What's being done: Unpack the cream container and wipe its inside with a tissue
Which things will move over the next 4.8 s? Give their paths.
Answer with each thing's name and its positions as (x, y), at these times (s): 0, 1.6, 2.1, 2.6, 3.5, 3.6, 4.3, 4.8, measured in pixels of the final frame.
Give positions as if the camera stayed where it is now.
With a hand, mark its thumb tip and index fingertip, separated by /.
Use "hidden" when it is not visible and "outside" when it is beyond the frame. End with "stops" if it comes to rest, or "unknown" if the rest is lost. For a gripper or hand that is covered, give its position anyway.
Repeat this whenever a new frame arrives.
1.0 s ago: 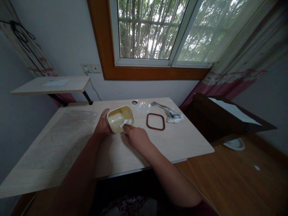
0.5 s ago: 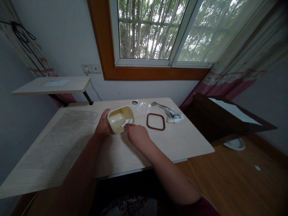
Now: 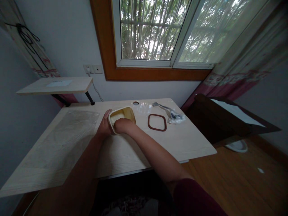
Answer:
white tissue: (114, 125) (121, 114) (116, 115) (119, 113) hidden hidden (114, 119) (121, 113)
right hand: (116, 129)/(117, 127) (116, 122)/(115, 116) (114, 123)/(112, 120) (119, 118)/(118, 115) (115, 128)/(115, 124) (115, 128)/(114, 123) (117, 124)/(116, 118) (120, 122)/(121, 119)

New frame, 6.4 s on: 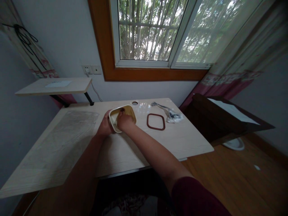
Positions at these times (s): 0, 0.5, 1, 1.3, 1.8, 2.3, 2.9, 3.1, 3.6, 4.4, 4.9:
white tissue: hidden (120, 115) (117, 120) (115, 124) (115, 122) (115, 122) (115, 123) (115, 123) (116, 124) (127, 125) (125, 127)
right hand: (120, 120)/(121, 112) (120, 124)/(121, 123) (116, 127)/(116, 125) (116, 129)/(116, 127) (119, 124)/(117, 121) (118, 123)/(117, 122) (117, 126)/(115, 124) (117, 126)/(116, 125) (118, 127)/(117, 126) (123, 141)/(126, 132) (123, 139)/(124, 129)

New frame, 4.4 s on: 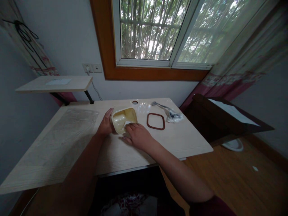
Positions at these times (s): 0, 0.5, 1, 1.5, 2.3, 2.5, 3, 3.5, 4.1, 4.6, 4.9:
right hand: (123, 139)/(126, 130) (123, 137)/(124, 127) (125, 136)/(124, 127) (125, 137)/(124, 128) (128, 136)/(125, 125) (125, 138)/(122, 126) (127, 136)/(123, 125) (129, 134)/(126, 124) (127, 134)/(124, 125) (127, 134)/(123, 126) (131, 132)/(127, 124)

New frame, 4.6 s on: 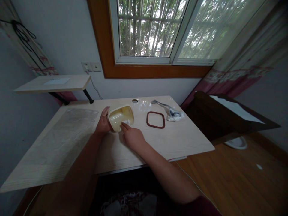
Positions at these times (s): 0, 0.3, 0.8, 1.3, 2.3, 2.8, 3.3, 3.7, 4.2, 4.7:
cream square container: (121, 118) (121, 118) (121, 117) (121, 117) (121, 116) (120, 116) (121, 111) (121, 108) (119, 111) (119, 111)
white tissue: (126, 122) (130, 120) (126, 121) (128, 120) (128, 120) (120, 123) (122, 120) (129, 112) stops
right hand: (126, 133)/(122, 125) (130, 131)/(126, 123) (125, 134)/(122, 125) (127, 133)/(124, 123) (129, 131)/(124, 123) (115, 133)/(115, 127) (122, 128)/(119, 125) (130, 123)/(128, 123) (130, 122)/(130, 123) (131, 121)/(128, 120)

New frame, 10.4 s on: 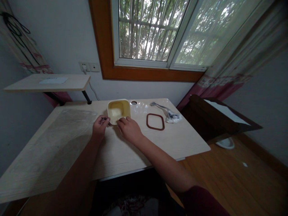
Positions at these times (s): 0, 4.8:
white tissue: (122, 118) (110, 118)
left hand: (110, 119)/(108, 119) (105, 116)/(106, 112)
right hand: (118, 127)/(118, 123) (111, 116)/(106, 116)

